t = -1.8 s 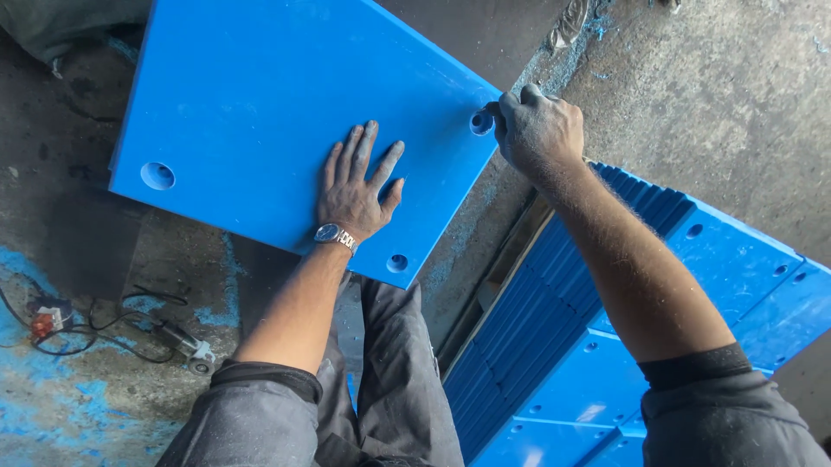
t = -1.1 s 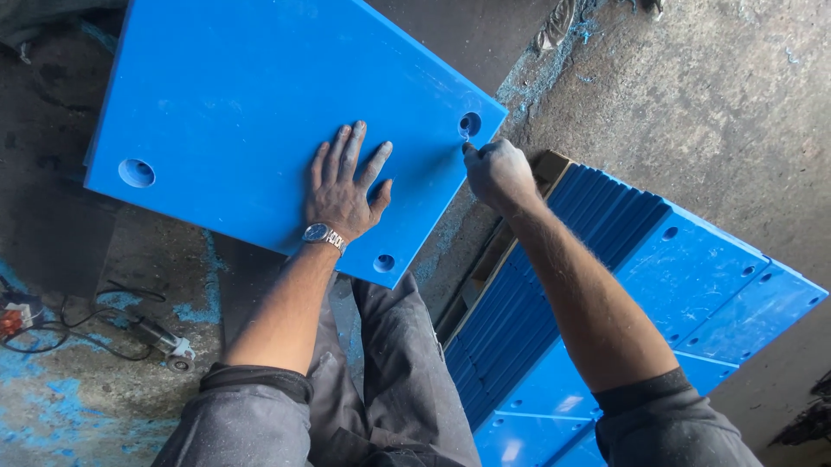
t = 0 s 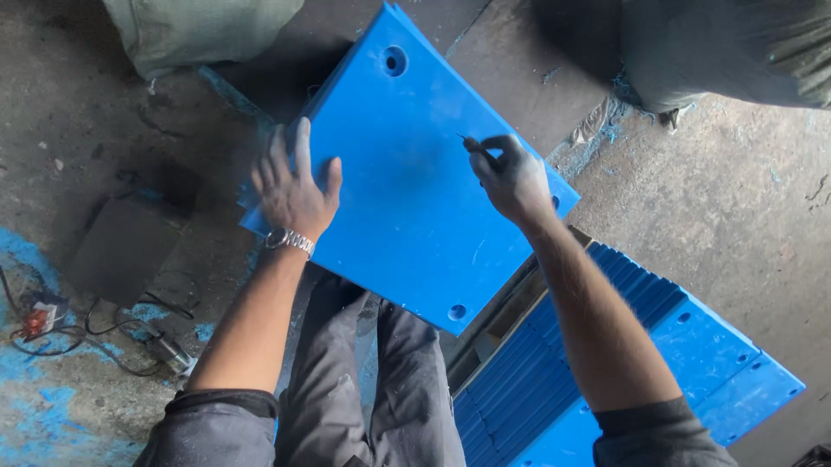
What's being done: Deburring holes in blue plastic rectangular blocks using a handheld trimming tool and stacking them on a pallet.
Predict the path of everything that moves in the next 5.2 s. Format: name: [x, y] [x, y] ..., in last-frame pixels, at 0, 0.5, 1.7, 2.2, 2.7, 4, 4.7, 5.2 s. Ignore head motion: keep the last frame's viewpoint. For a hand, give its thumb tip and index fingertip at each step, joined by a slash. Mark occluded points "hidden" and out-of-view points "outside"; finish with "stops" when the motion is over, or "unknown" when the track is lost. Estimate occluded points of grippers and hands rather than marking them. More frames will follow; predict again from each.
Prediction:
handheld deburring tool: [474, 147] [396, 47] [408, 73] [315, 220] [295, 209] [489, 289] [515, 329] [538, 453]
blue plastic block with four holes: [409, 175] [409, 175] [416, 179] [413, 174] [405, 175] [431, 177] [399, 226] [468, 344]
left hand: [341, 164]/[305, 125] [325, 158]/[289, 124] [326, 160]/[288, 126] [313, 248]/[241, 195] [316, 250]/[236, 203] [248, 182]/[255, 201] [307, 309]/[280, 305] [428, 347]/[418, 340]
right hand: [479, 156]/[484, 153] [392, 49]/[417, 45] [397, 63]/[434, 81] [327, 233]/[317, 209] [302, 225]/[306, 207] [470, 289]/[478, 294] [499, 333]/[506, 337] [527, 451]/[526, 448]

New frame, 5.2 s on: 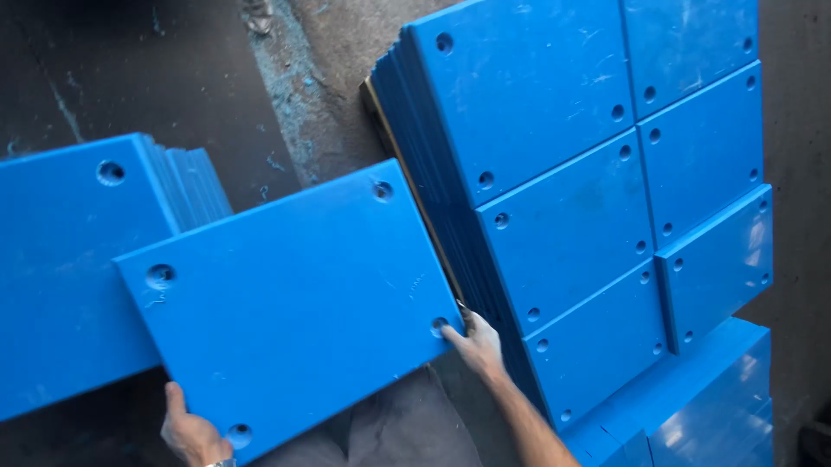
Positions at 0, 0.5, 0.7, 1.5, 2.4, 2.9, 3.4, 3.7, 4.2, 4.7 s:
handheld deburring tool: [465, 313] [570, 320] [554, 307] [183, 337] [197, 324] [171, 321] [192, 289] [115, 191] [82, 158] [118, 166]
blue plastic block with four holes: [292, 305] [510, 197] [534, 156] [429, 188] stops
left hand: [162, 379]/[187, 371] [449, 172]/[407, 160] [475, 154]/[457, 144] [163, 359]/[74, 318] [155, 361]/[58, 316] [154, 362]/[57, 317] [150, 356]/[66, 311] [114, 290]/[56, 272] [95, 265]/[48, 254] [99, 262]/[55, 251]
right hand: [442, 327]/[456, 319] [551, 313]/[548, 331] [539, 299]/[529, 308] [187, 347]/[185, 323] [197, 335]/[216, 329] [177, 313]/[180, 332] [188, 280]/[186, 291] [112, 202]/[123, 185] [93, 166]/[94, 144] [113, 169]/[141, 166]

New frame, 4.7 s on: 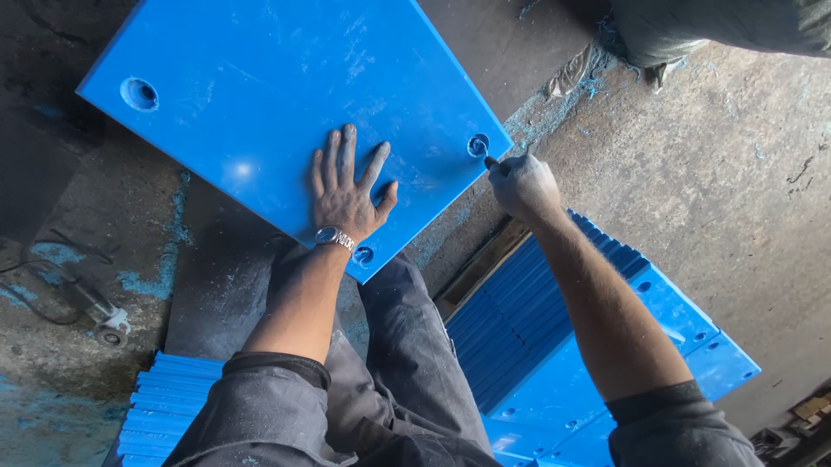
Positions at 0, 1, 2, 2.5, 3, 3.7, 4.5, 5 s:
handheld deburring tool: [491, 163] [422, 76] outside outside outside [118, 93] [162, 107] [129, 86]
left hand: [395, 182]/[386, 142] [285, 105]/[262, 62] [181, 29]/outside [180, 30]/outside [186, 63]/[118, 22] [247, 166]/[191, 168] [257, 163]/[167, 159] [255, 162]/[167, 155]
right hand: [492, 167]/[497, 178] [433, 77]/[431, 93] outside outside outside [114, 94]/[121, 69] [161, 117]/[195, 111] [128, 95]/[163, 86]

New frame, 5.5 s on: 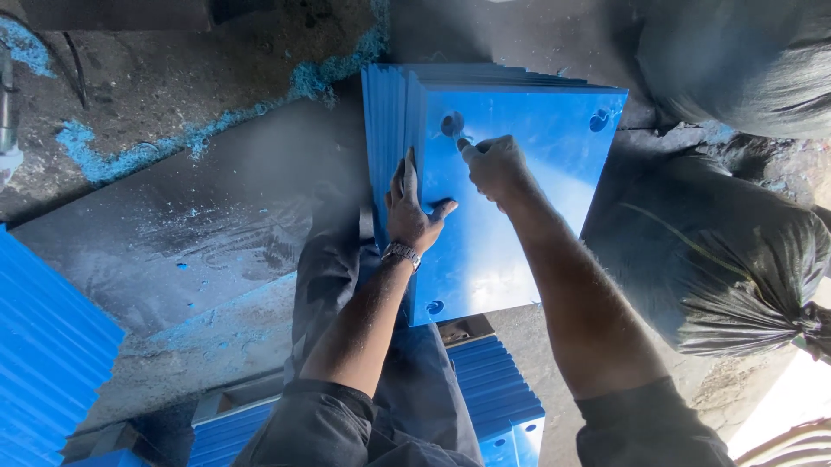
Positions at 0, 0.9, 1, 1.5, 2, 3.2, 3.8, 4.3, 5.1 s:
handheld deburring tool: [464, 144] [450, 334] [439, 333] [446, 359] [441, 443] [426, 430] [461, 325] [439, 321] [436, 317]
blue plastic block with four holes: [506, 208] [501, 199] [494, 200] [453, 241] [472, 330] outside stops
left hand: [456, 205]/[406, 153] [450, 123]/[456, 89] [442, 136]/[451, 105] [370, 164]/[346, 167] [405, 273]/[388, 262] [470, 368]/[485, 352] [424, 296]/[488, 261] stops
right hand: [460, 142]/[468, 166] [441, 326]/[437, 330] [432, 324]/[423, 330] [442, 344]/[436, 349] [445, 434]/[436, 435] [421, 437]/[422, 425] [444, 322]/[449, 321] [439, 324]/[429, 332] [441, 316]/[445, 309]

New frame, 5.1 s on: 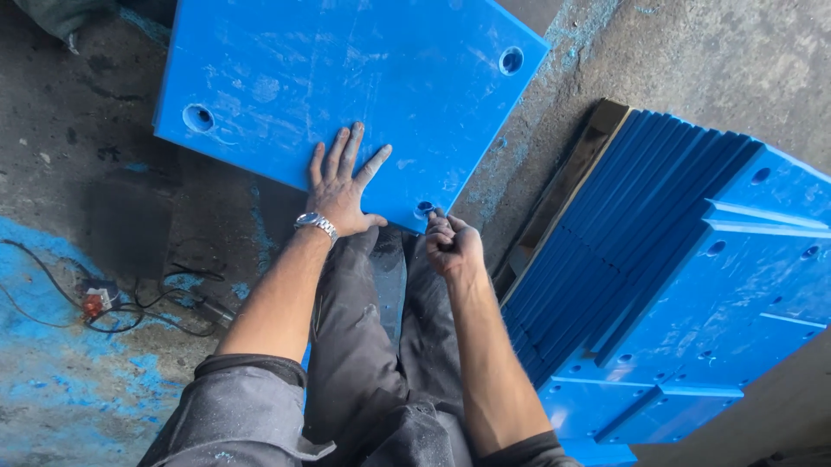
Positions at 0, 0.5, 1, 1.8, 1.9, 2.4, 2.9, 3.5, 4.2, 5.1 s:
handheld deburring tool: [441, 223] [537, 109] [526, 43] [537, 77] [531, 84] [521, 61] [535, 87] [526, 65] [543, 57] [613, 27]
left hand: [385, 227]/[389, 146] [417, 137]/[399, 100] [418, 127]/[400, 93] stops
right hand: [450, 214]/[439, 211] [531, 115]/[540, 109] [531, 67]/[539, 53] [533, 79]/[557, 91] [528, 86]/[547, 103] [526, 47]/[518, 64] [544, 78]/[528, 96] [529, 75]/[540, 61] [540, 61]/[566, 68] [581, 57]/[600, 50]

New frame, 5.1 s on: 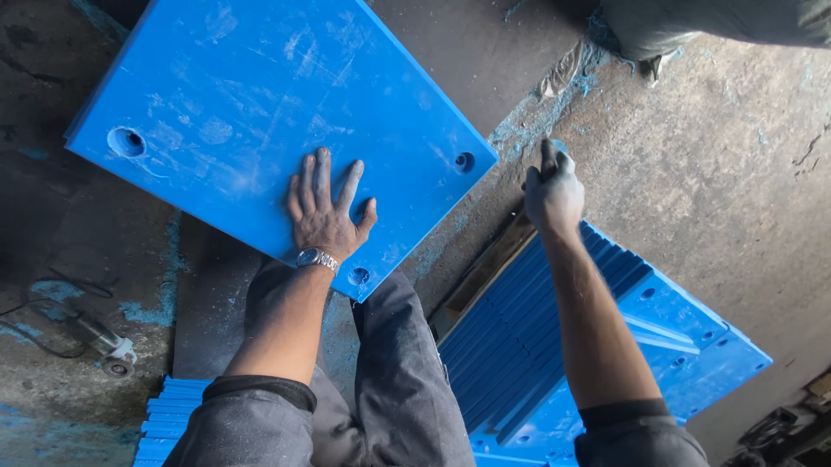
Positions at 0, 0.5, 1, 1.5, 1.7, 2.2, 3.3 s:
handheld deburring tool: [549, 154] [332, 47] outside outside outside outside [142, 156]
left hand: [372, 200]/[358, 162] [228, 124]/[198, 81] [140, 81]/[90, 41] [154, 83]/[107, 45] [154, 85]/[108, 46] [145, 83]/[101, 44] [158, 188]/[32, 150]
right hand: [520, 171]/[537, 168] [333, 58]/[344, 43] outside outside/[274, 0] outside outside [143, 171]/[167, 159]

